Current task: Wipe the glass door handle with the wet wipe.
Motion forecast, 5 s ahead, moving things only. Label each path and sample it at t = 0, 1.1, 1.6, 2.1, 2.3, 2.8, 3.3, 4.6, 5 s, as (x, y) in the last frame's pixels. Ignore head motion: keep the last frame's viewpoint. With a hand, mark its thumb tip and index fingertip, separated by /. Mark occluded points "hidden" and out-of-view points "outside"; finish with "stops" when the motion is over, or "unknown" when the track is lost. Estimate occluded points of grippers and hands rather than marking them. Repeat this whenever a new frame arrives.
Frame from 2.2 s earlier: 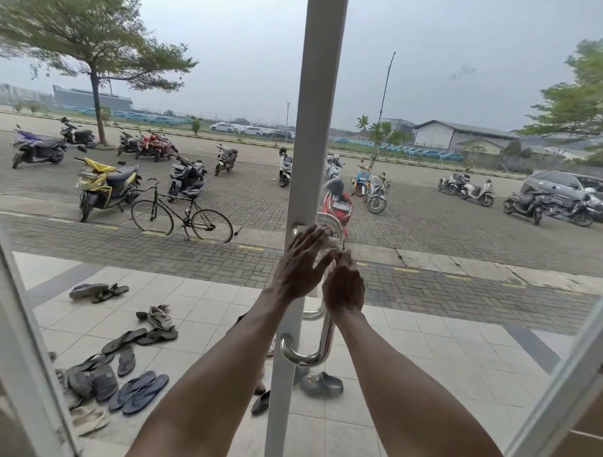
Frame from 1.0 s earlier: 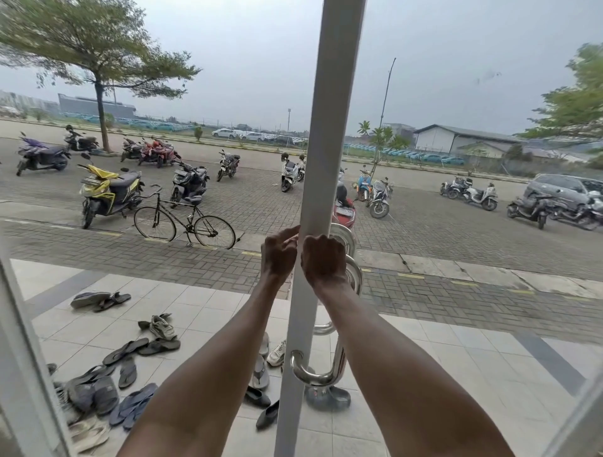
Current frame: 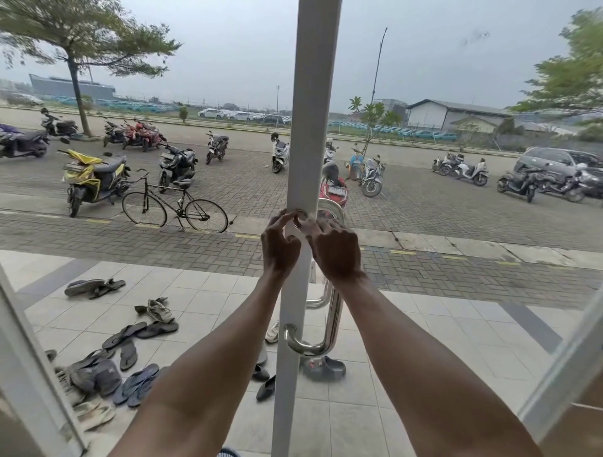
white wet wipe: (312, 223) (341, 273) (336, 302) (329, 342) (327, 345) (307, 344) (299, 347) (292, 342) (283, 329)
left hand: (287, 245)/(298, 215) (301, 268)/(302, 224) (303, 307)/(304, 271) (296, 333)/(299, 299) (290, 337)/(296, 308) (265, 348)/(272, 331) (304, 361)/(307, 366) (301, 339)/(295, 347) (288, 327)/(284, 335)
right hand: (314, 234)/(315, 220) (330, 270)/(340, 273) (325, 296)/(336, 296) (319, 336)/(327, 335) (319, 337)/(325, 339) (303, 338)/(300, 351) (294, 335)/(288, 355) (318, 336)/(323, 341) (317, 334)/(323, 340)

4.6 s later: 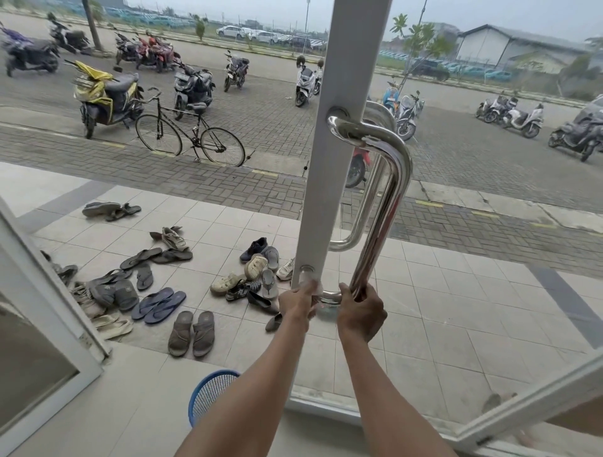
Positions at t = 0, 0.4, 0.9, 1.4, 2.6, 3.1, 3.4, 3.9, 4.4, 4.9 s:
white wet wipe: (310, 285) (299, 269) (307, 272) (308, 274) (312, 273) (312, 285) (319, 290) (329, 299) (330, 296) (346, 295)
left hand: (321, 283)/(313, 292) (306, 267)/(301, 276) (320, 271)/(310, 272) (320, 272)/(315, 277) (318, 273)/(314, 282) (323, 280)/(331, 292) unknown
right hand: (343, 282)/(349, 289) (343, 280)/(349, 287) (344, 281)/(350, 290) (344, 280)/(354, 289) (342, 282)/(352, 289) (350, 286)/(386, 283) unknown

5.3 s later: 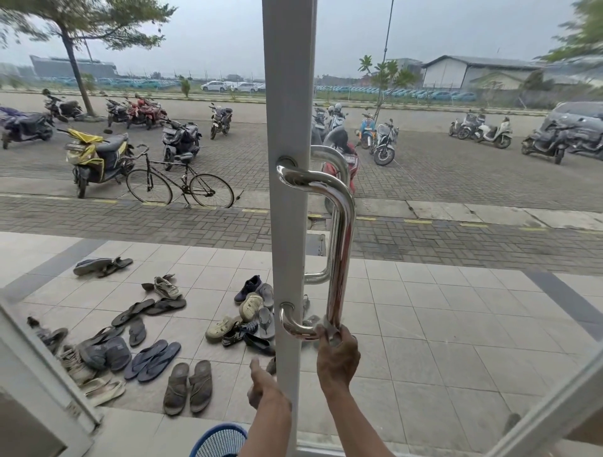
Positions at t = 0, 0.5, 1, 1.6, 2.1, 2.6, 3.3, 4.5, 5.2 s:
white wet wipe: (330, 330) (329, 325) (328, 317) (325, 303) (338, 271) (352, 189) hidden (273, 184) (259, 163)
left hand: (260, 358)/(273, 377) (241, 363)/(250, 381) (236, 363)/(247, 378) (229, 365)/(236, 377) (227, 352)/(235, 360) (226, 336)/(236, 346) (234, 319)/(253, 334) (214, 336)/(226, 348) (190, 345)/(208, 353)
right hand: (319, 321)/(325, 327) (319, 323)/(324, 317) (318, 322)/(321, 310) (318, 302)/(335, 296) (312, 258)/(344, 253) (304, 187)/(352, 178) (289, 159)/(287, 119) (278, 154)/(285, 147) (264, 167)/(280, 176)

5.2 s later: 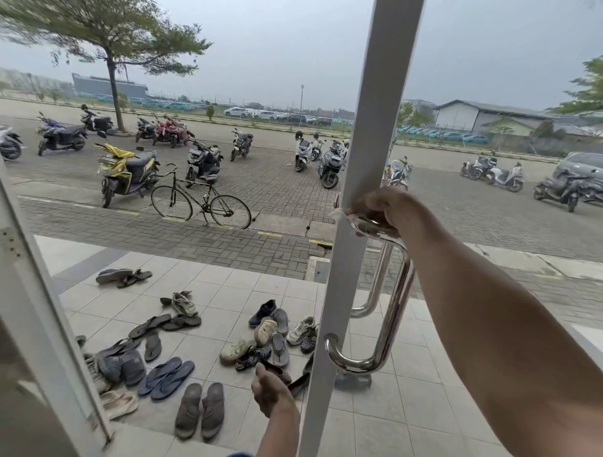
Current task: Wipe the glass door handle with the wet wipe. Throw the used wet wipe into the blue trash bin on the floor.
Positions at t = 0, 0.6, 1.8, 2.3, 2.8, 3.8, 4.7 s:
white wet wipe: (339, 214) (337, 204) (374, 356) (347, 354) (323, 339) outside outside
left hand: (257, 367)/(266, 376) (261, 371)/(268, 380) (263, 420)/(266, 430) (245, 421)/(250, 432) (211, 416)/(217, 426) (239, 446)/(243, 448) outside
right hand: (344, 217)/(356, 226) (341, 212)/(340, 223) (368, 355)/(380, 364) (342, 350)/(340, 370) (305, 339)/(320, 341) outside outside

